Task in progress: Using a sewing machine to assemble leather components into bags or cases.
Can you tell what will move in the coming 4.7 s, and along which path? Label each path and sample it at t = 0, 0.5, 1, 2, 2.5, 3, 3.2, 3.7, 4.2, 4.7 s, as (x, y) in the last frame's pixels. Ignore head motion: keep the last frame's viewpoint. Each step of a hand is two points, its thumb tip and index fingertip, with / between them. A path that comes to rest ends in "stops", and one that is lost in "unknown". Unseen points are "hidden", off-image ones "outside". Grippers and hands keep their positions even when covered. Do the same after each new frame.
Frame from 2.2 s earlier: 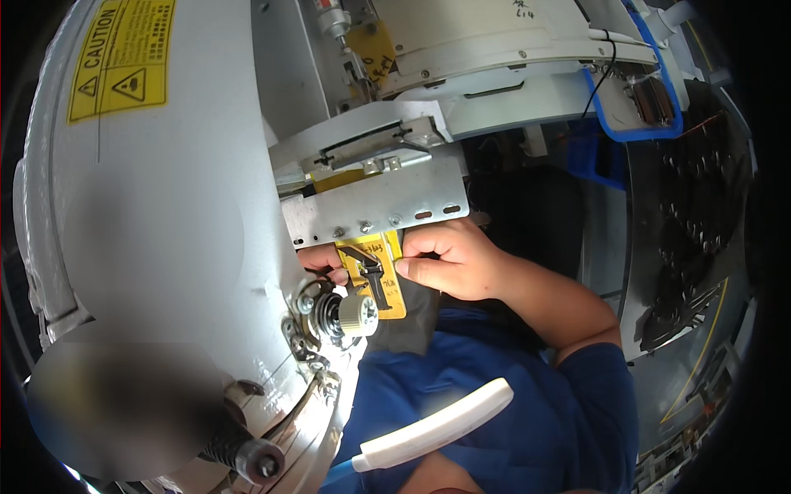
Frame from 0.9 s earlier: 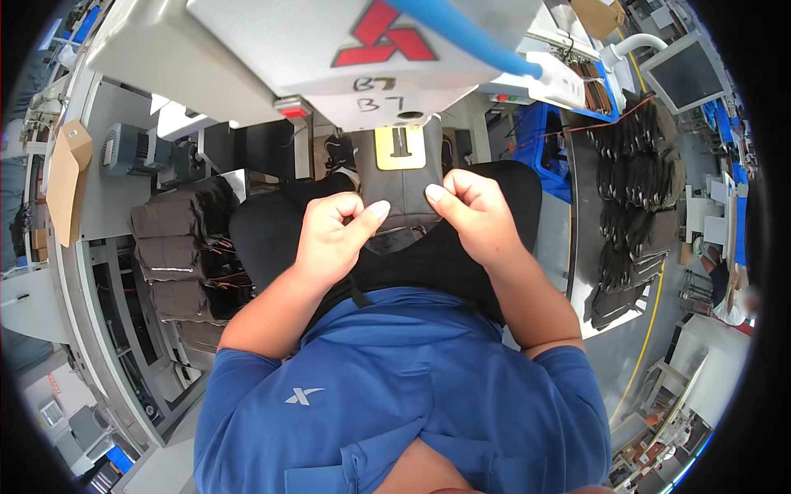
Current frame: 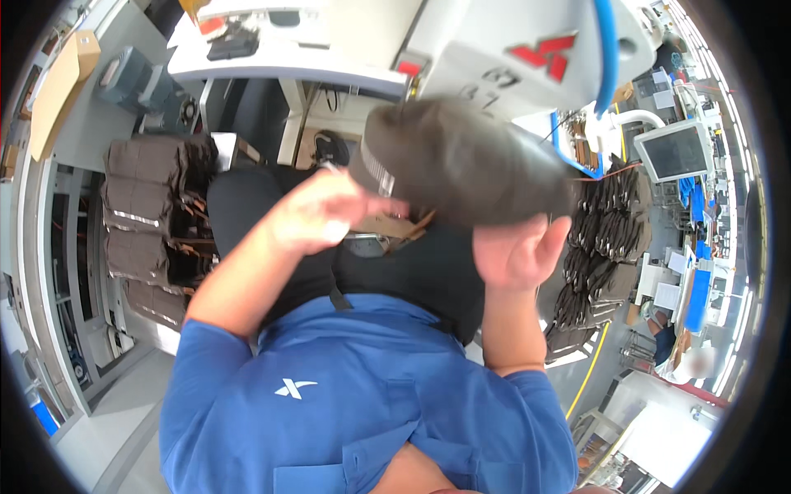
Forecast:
dark brown zippered pouch: (460, 161) (501, 134) (504, 162) hidden hidden (336, 112) (338, 116) (450, 179) (418, 179) (414, 174)
left hand: (332, 233)/(393, 193) (400, 169)/(414, 157) (396, 146)/(419, 130) (394, 141)/(405, 141) (400, 135)/(408, 134) (405, 138)/(404, 139) (404, 137)/(404, 138) (328, 192)/(317, 132) (378, 203)/(384, 157) (391, 185)/(366, 203)
right hand: (573, 225)/(530, 178) (428, 166)/(465, 133) (472, 172)/(464, 133) (478, 157)/(482, 144) (464, 156)/(475, 143) (479, 147)/(481, 140) (466, 158)/(472, 148) (496, 271)/(516, 232) (431, 194)/(450, 147) (440, 185)/(453, 204)

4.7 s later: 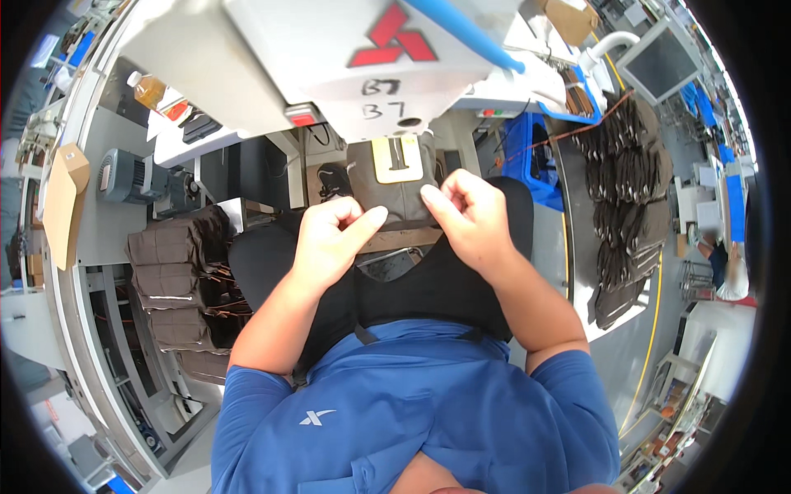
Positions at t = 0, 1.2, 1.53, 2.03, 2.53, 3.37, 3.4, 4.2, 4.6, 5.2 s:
dark brown zippered pouch: (395, 195) (409, 201) (407, 200) (403, 193) (414, 196) (390, 196) (390, 195) (390, 203) (386, 202) (376, 207)
left hand: (375, 214)/(360, 237) (415, 258)/(421, 213) (375, 149)/(372, 129) (356, 160)/(351, 156) (407, 142)/(394, 121) (358, 143)/(354, 136) (367, 145)/(365, 137) (380, 152)/(385, 133) (374, 147)/(375, 129) (365, 159)/(369, 134)
right hand: (424, 196)/(445, 210) (429, 132)/(423, 125) (441, 128)/(443, 130) (429, 116)/(428, 108) (432, 117)/(426, 103) (428, 171)/(412, 157) (427, 174)/(410, 158) (421, 191)/(417, 177) (421, 206)/(408, 183) (407, 206)/(398, 180)

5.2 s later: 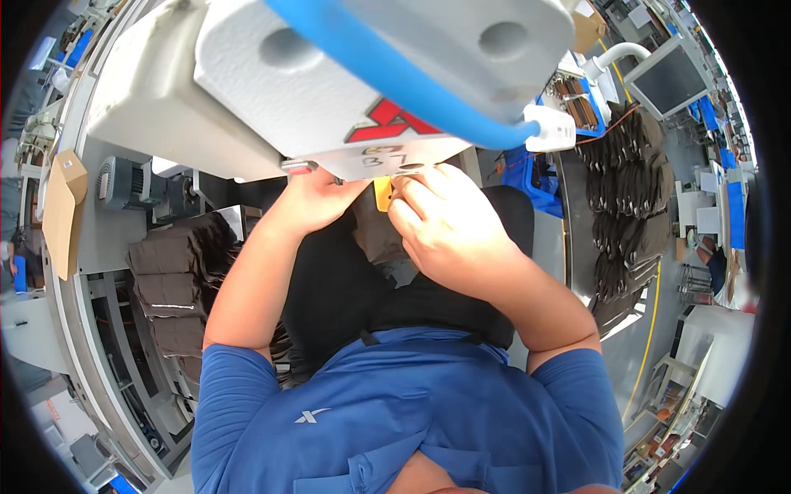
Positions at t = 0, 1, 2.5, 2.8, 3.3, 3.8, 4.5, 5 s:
dark brown zippered pouch: (377, 226) (381, 220) (375, 228) (373, 228) (371, 232) (381, 213) (391, 202) (401, 222)
left hand: (366, 175)/(370, 150) (347, 169)/(348, 152) (354, 181)/(357, 168) (355, 184)/(353, 158) (357, 188)/(357, 157) (339, 175)/(341, 156) (298, 144)/(308, 130) (380, 239)/(356, 263)
right hand: (408, 228)/(399, 202) (414, 228)/(406, 196) (394, 246)/(401, 205) (392, 249)/(399, 205) (391, 252)/(398, 206) (403, 254)/(412, 211) (542, 463)/(504, 469) (431, 218)/(448, 235)

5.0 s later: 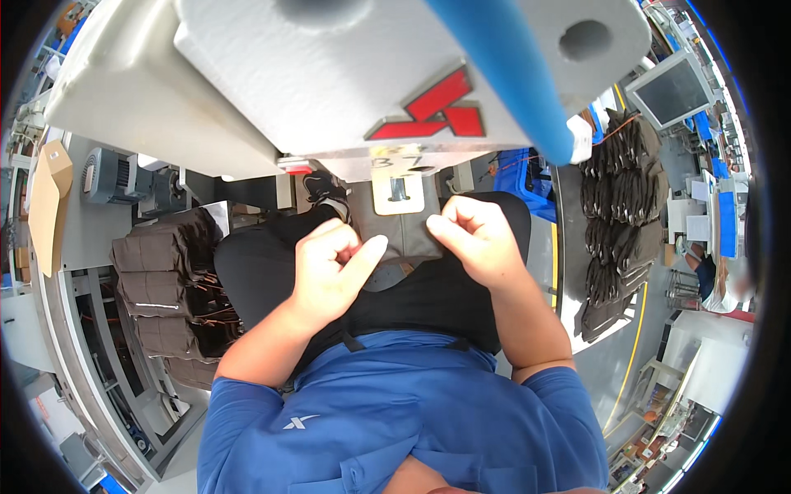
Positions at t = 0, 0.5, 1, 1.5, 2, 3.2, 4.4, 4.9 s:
dark brown zippered pouch: (398, 225) (395, 225) (395, 219) (387, 213) (374, 279) (362, 289) (351, 314) (358, 327)
thread snips on an orange cord: hidden hidden hidden hidden hidden hidden (424, 244) (403, 240)
left hand: (375, 243)/(350, 267) (366, 241)/(344, 266) (368, 242)/(348, 264) (358, 226)/(337, 252) (344, 314)/(321, 330) (338, 321)/(318, 328) (332, 355)/(306, 365) (336, 367)/(309, 373)
right hand: (429, 222)/(446, 240) (421, 221)/(443, 242) (440, 207)/(450, 231) (419, 199)/(439, 227) (539, 157)/(544, 157) (509, 222)/(508, 215) (440, 257)/(436, 228) (420, 253)/(425, 227)

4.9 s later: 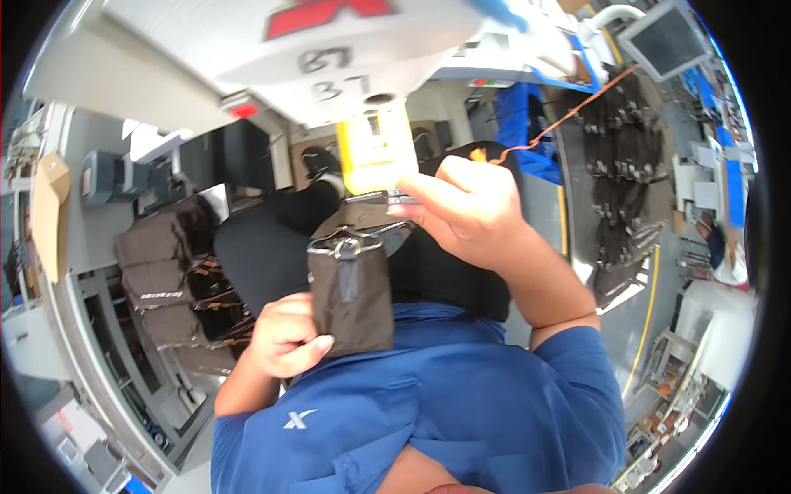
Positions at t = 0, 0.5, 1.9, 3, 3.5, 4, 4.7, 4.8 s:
dark brown zippered pouch: (351, 296) (372, 294) (376, 306) (329, 284) (334, 286) (334, 295) (325, 269) (320, 268)
thread snips on an orange cord: (386, 198) (502, 76) hidden hidden hidden hidden hidden hidden
left hand: (331, 340)/(304, 349) (349, 336)/(320, 344) (372, 249)/(363, 254) (281, 289)/(298, 258) (273, 305)/(280, 241) (260, 314)/(269, 235) (296, 318)/(278, 223) (280, 313)/(249, 217)
right hand: (405, 211)/(407, 182) (501, 63)/(511, 54) (384, 278)/(388, 264) (386, 319)/(387, 316) (417, 337)/(411, 331) (423, 358)/(406, 346) (351, 319)/(349, 304) (353, 329)/(351, 319)

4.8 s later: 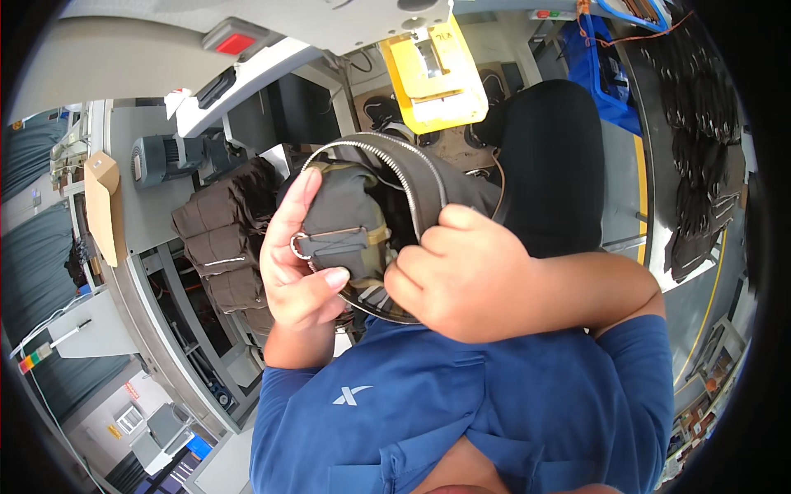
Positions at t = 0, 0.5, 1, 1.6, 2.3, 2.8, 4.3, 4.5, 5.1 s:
dark brown zippered pouch: (383, 222) (381, 223) (334, 204) (351, 230) (348, 226) (360, 221) (230, 371) (276, 308) (283, 306)
left hand: (337, 275)/(300, 170) (336, 290)/(309, 173) (264, 241)/(245, 217) (326, 282)/(277, 239) (298, 257)/(301, 245) (313, 231)/(318, 219) (221, 395)/(210, 378) (269, 315)/(275, 317) (258, 304)/(256, 328)
right hand: (421, 292)/(419, 280) (395, 292)/(424, 277) (436, 211)/(418, 196) (388, 215)/(354, 169) (392, 207)/(370, 201) (433, 238)/(395, 213) (354, 278)/(343, 260) (357, 271)/(353, 252) (375, 244)/(378, 230)

